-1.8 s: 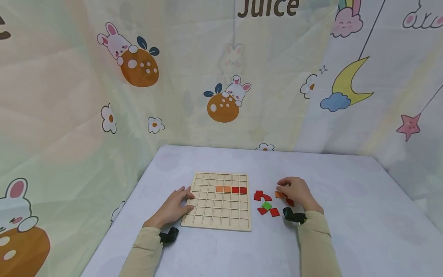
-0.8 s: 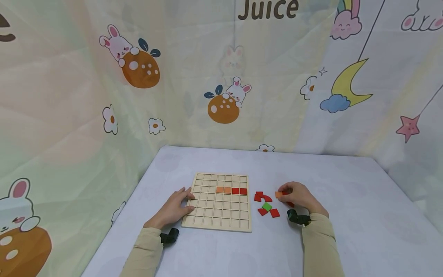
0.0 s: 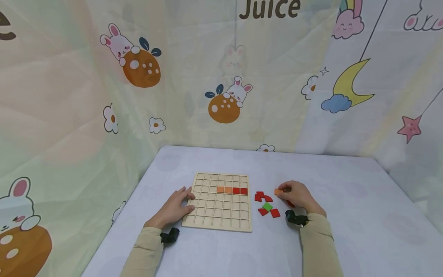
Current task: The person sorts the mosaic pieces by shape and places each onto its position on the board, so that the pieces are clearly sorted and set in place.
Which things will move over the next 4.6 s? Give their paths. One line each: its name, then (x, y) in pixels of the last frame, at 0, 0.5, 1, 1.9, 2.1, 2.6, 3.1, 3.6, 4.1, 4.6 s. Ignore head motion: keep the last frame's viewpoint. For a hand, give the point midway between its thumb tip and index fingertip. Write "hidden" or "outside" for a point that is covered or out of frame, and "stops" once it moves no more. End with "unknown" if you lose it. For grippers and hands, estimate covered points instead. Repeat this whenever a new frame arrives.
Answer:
orange square tile: (278, 192) (277, 190) (276, 188) (263, 186) (258, 186) (251, 186) (247, 186) (241, 190) (235, 189) (231, 186)
right hand: (281, 194) (279, 193) (278, 191) (264, 187) (259, 187) (252, 187) (248, 188) (241, 191) (236, 191) (231, 188)

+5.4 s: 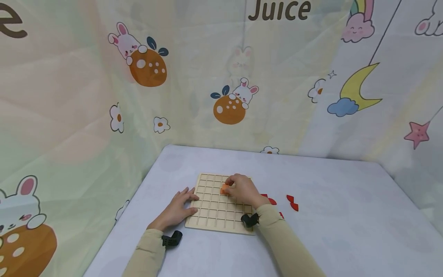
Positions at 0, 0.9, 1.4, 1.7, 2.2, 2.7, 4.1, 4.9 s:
orange square tile: (226, 186) (218, 187) stops
right hand: (225, 188) (217, 190) (216, 190) (216, 191) (217, 191) (224, 189) (260, 196) (274, 203)

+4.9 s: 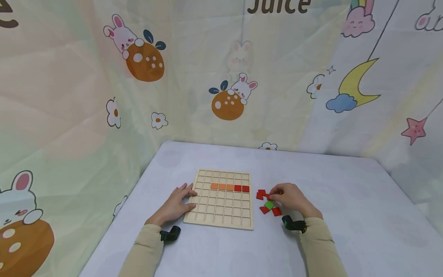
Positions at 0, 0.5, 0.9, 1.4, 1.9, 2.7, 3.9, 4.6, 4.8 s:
green square tile: (269, 205) (269, 205) (268, 205) (266, 203) (266, 202) (265, 196) (249, 190) (240, 189) (237, 188)
right hand: (272, 199) (273, 204) (272, 205) (269, 204) (269, 204) (268, 198) (251, 193) (241, 191) (238, 190)

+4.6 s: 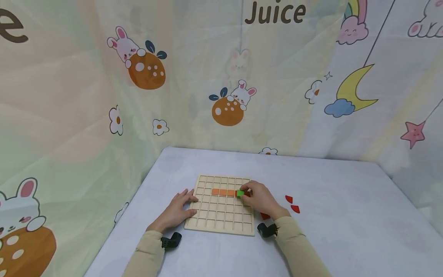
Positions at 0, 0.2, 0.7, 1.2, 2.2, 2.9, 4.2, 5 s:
green square tile: (240, 194) (237, 192) (230, 192) (224, 191) (215, 190) (209, 190) stops
right hand: (242, 195) (238, 195) (231, 194) (225, 193) (216, 192) (210, 192) (209, 193) (219, 192)

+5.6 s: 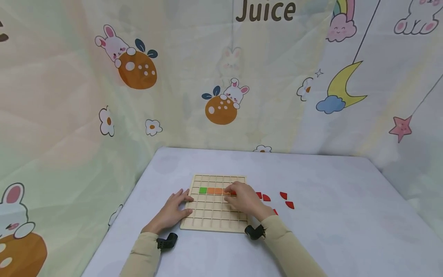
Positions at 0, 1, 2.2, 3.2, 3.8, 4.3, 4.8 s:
red square tile: (276, 212) (276, 212) (276, 212) (273, 210) (268, 200) (257, 194) (245, 191)
right hand: (226, 197) (254, 202) (277, 213) (275, 212) (271, 204) (258, 197) (247, 195)

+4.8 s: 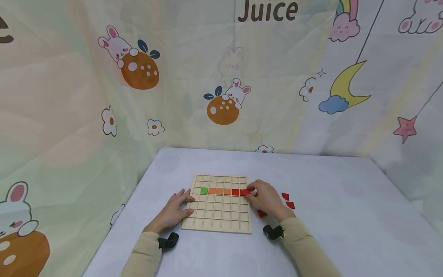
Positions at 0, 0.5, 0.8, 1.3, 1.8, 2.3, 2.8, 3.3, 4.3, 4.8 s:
red square tile: (246, 192) (241, 188) (236, 186) (229, 187) (220, 185) (213, 187) (206, 187) (202, 189) (198, 188) (197, 189)
right hand: (248, 195) (242, 191) (237, 190) (229, 190) (221, 188) (214, 189) (207, 189) (202, 191) (199, 189) (198, 190)

